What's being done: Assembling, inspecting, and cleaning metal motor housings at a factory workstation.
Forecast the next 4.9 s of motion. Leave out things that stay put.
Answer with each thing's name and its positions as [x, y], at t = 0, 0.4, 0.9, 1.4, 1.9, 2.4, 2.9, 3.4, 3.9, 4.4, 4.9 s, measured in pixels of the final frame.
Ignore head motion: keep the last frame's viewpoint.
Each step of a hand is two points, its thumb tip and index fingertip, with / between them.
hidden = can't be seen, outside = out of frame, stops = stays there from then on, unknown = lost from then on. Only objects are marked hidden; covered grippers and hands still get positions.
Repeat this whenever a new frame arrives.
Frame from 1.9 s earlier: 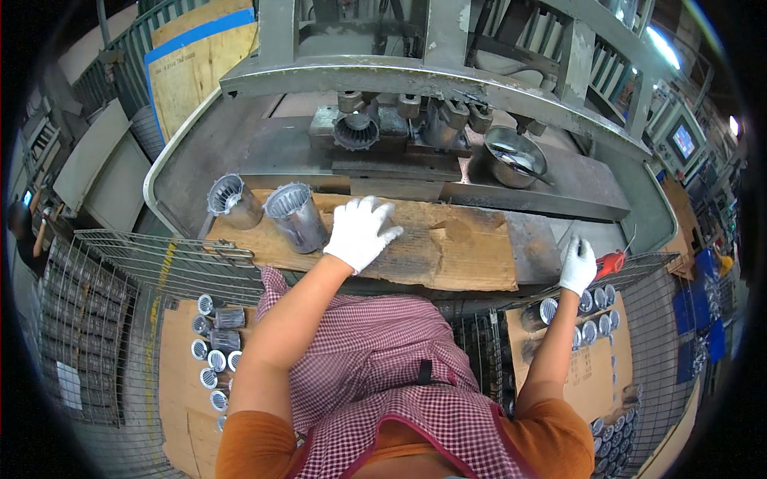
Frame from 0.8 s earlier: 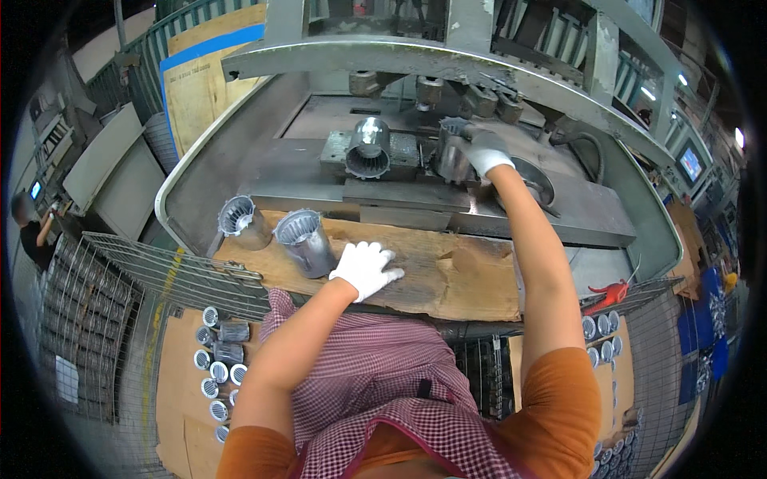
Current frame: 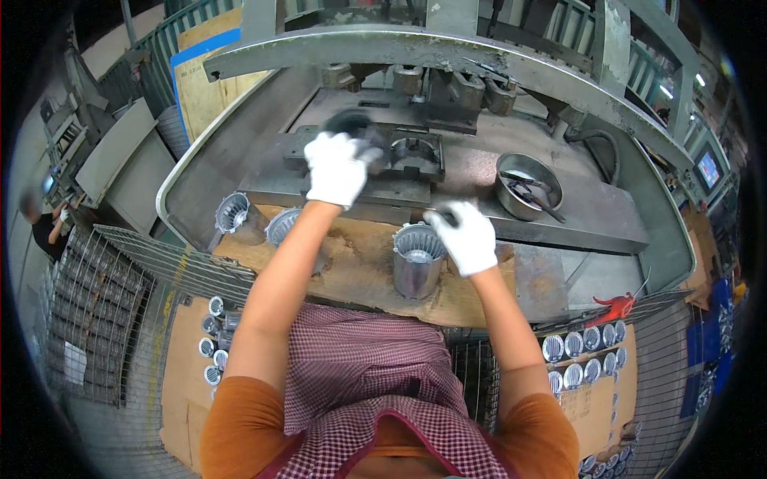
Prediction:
finned cylindrical metal housing: [417, 260] [417, 260] [417, 260] [417, 260] [417, 260] [453, 259] [468, 276] [458, 281] [452, 281] [411, 261] [411, 261]
finned cylindrical metal housing: [354, 132] [414, 133] [411, 146] stops
finned cylindrical metal housing: [288, 232] [288, 232] [300, 244] [315, 138] [323, 142] [321, 149] stops
red air blow gun: [616, 308] [616, 308] [616, 308] [616, 308] [616, 308] [607, 306] [507, 322] [494, 327] [478, 330] [633, 293] [616, 306]
left hand: [376, 157]/[363, 153] [405, 152]/[391, 138] [313, 225]/[301, 225] [338, 145]/[331, 143] [353, 160]/[327, 151] [467, 284]/[461, 237] [475, 299]/[478, 270] [457, 297]/[453, 275] [450, 305]/[445, 272] [385, 235]/[379, 212] [375, 248]/[389, 229]
right hand: [425, 218]/[440, 212] [407, 169]/[423, 172] [420, 176]/[433, 177] [579, 278]/[583, 278] [583, 278]/[595, 274] [591, 302]/[598, 295] [489, 329]/[498, 315] [478, 332]/[500, 332] [460, 340]/[480, 333] [615, 286]/[628, 292] [557, 230]/[581, 213]

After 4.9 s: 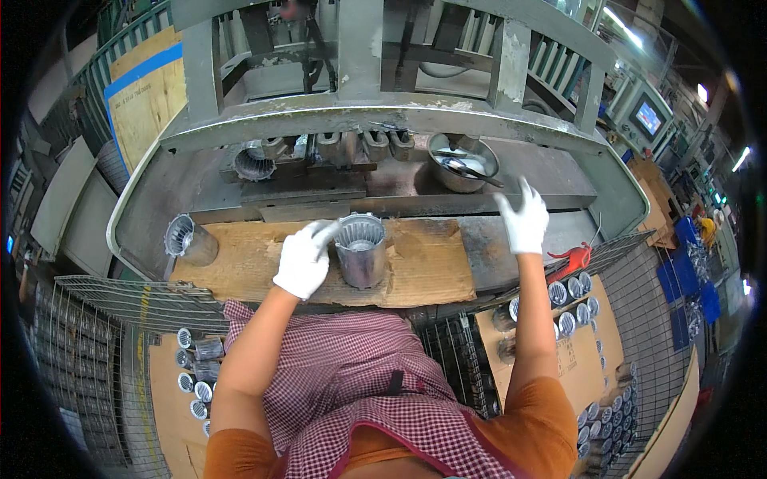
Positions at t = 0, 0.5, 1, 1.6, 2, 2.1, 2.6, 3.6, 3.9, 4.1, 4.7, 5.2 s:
finned cylindrical metal housing: [361, 250] [361, 250] [361, 250] [361, 250] [361, 250] [361, 250] [363, 248] [385, 282] [383, 287] [400, 289] [583, 343] [598, 336]
dark-handled brush: [475, 174] [475, 176] [397, 176] [390, 136] [385, 113] [404, 105] [469, 158] [479, 174] stops
left hand: [325, 245]/[334, 223] [335, 255]/[343, 226] [332, 256]/[342, 223] [339, 258]/[346, 224] [338, 257]/[346, 224] [336, 255]/[344, 223] [366, 273]/[346, 239] [368, 323]/[361, 286] [372, 330]/[365, 292] [372, 335]/[381, 275] [349, 277]/[342, 231] [201, 275]/[186, 246]
right hand: [501, 198]/[523, 179] [485, 200]/[492, 190] [420, 202]/[425, 187] [312, 133]/[319, 122] [396, 126]/[404, 126] [418, 122]/[426, 121] [490, 155]/[496, 156] [432, 268]/[389, 248] [417, 275]/[380, 251] [447, 283]/[398, 257] [578, 348]/[604, 327] [592, 331]/[612, 330]

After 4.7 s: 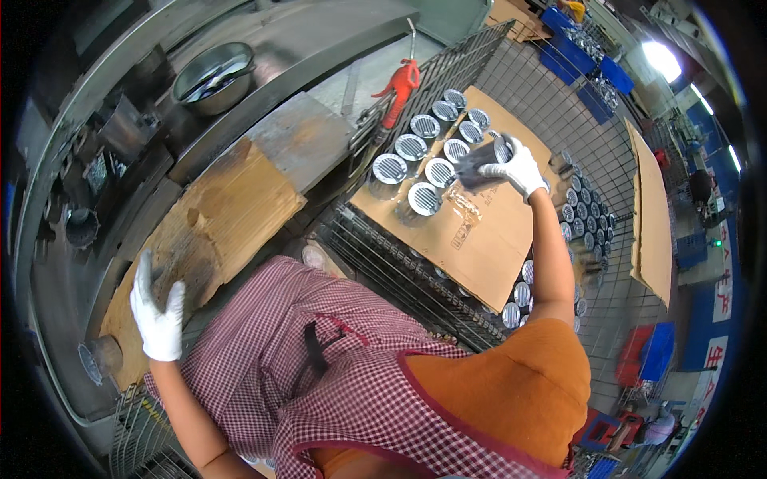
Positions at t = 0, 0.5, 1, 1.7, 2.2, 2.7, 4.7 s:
finned cylindrical metal housing: [484, 163] [505, 141] [495, 138] stops
finned cylindrical metal housing: [207, 408] [207, 408] [207, 408] [207, 408] [207, 408] [203, 404] [240, 379]
finned cylindrical metal housing: [223, 424] [223, 424] [223, 424] [223, 424] [223, 424] [220, 423] [261, 399]
left hand: [180, 286]/[144, 253] [119, 385]/[96, 376] [119, 389]/[96, 378] [261, 416]/[266, 419] [246, 420]/[248, 423] [209, 397]/[208, 409] [244, 389]/[246, 387]
right hand: [480, 171]/[499, 133] [493, 140]/[517, 129] [484, 142]/[496, 134] [352, 115]/[351, 93] [381, 103]/[402, 81] [389, 95]/[407, 77] [387, 106]/[403, 89]

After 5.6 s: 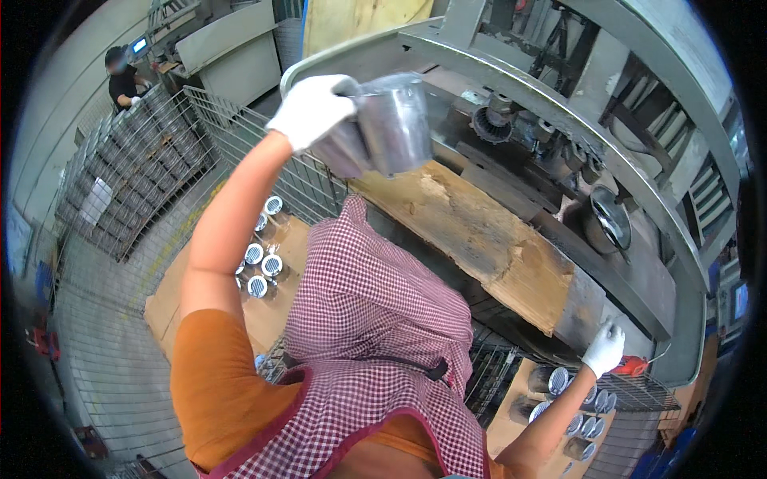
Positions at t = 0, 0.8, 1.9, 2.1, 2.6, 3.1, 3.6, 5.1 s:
finned cylindrical metal housing: [394, 123] [385, 139] stops
left hand: [353, 110]/[353, 101] [368, 121]/[373, 118] [479, 199]/[478, 186] [482, 213]/[476, 201] [480, 206]/[481, 196] [480, 213]/[478, 205] [473, 205]/[470, 190] [468, 230]/[462, 216]
right hand: [611, 318]/[609, 330] [610, 319]/[607, 334] [616, 309]/[622, 323] [620, 314]/[620, 325] [627, 311]/[625, 327] [621, 313]/[626, 323] [613, 327]/[611, 338] [559, 142]/[570, 137]

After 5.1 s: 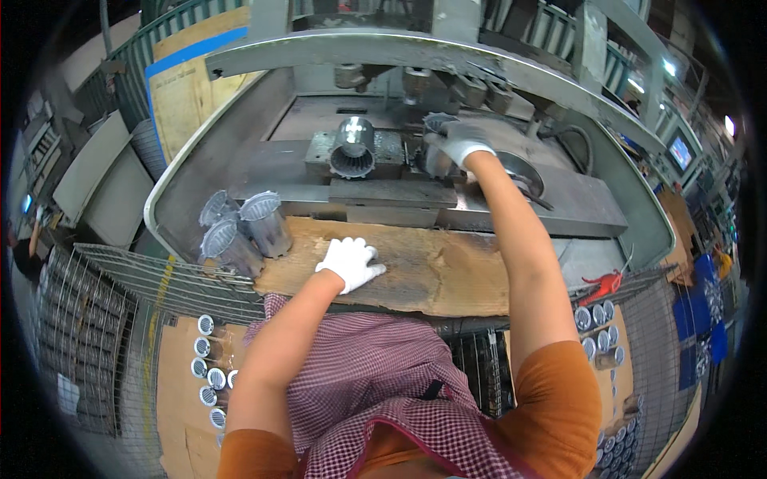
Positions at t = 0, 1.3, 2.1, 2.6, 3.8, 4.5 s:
finned cylindrical metal housing: [439, 144] [395, 251] [395, 251] [395, 251] [448, 255] [434, 251]
finned cylindrical metal housing: [352, 147] [408, 138] [405, 149] stops
finned cylindrical metal housing: [266, 224] [266, 224] [291, 199] [316, 144] [315, 153] [315, 153]
red air blow gun: [606, 284] [606, 284] [606, 284] [606, 284] [498, 309] [481, 300]
left hand: [383, 269]/[370, 257] [399, 153]/[386, 139] [266, 172]/[270, 173] [322, 135]/[321, 142] [461, 278]/[460, 253] [444, 278]/[431, 255]
right hand: [428, 138]/[437, 125] [403, 176]/[420, 176] [491, 219]/[498, 217] [563, 261]/[567, 269] [485, 315]/[492, 304] [466, 308]/[476, 297]

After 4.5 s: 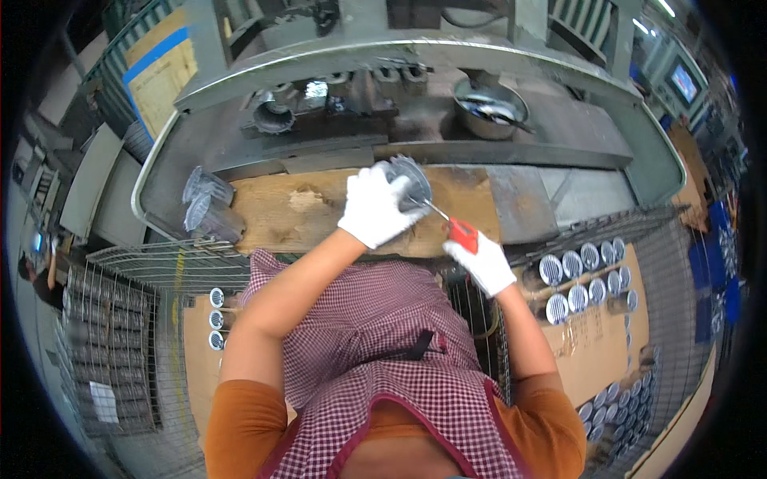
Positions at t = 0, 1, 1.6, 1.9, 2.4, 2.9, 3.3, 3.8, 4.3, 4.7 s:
finned cylindrical metal housing: [405, 186] [383, 195] [360, 192] [360, 192] [360, 192] [360, 194] [360, 190] [361, 190] [362, 195] [365, 206]
red air blow gun: [463, 235] [427, 234] [618, 212] [612, 219] stops
dark-handled brush: [505, 119] [505, 119] [505, 119] [505, 119] [493, 120] [381, 79] [479, 57] [495, 103] [502, 119] [502, 119]
left hand: [420, 213]/[403, 191] [389, 221]/[378, 202] [323, 165]/[324, 157] [327, 171]/[327, 163] [340, 172]/[336, 162] [342, 177]/[334, 165] [345, 182]/[335, 162] [369, 227]/[345, 205] [368, 237]/[347, 199] [369, 260]/[340, 209]
right hand: [448, 244]/[462, 232] [421, 248]/[442, 241] [610, 204]/[630, 212] [542, 150]/[569, 136] [510, 145]/[516, 137] [400, 94]/[407, 84] [475, 56]/[484, 59] [518, 109]/[528, 112] [524, 153]/[544, 147] [455, 196]/[434, 185]

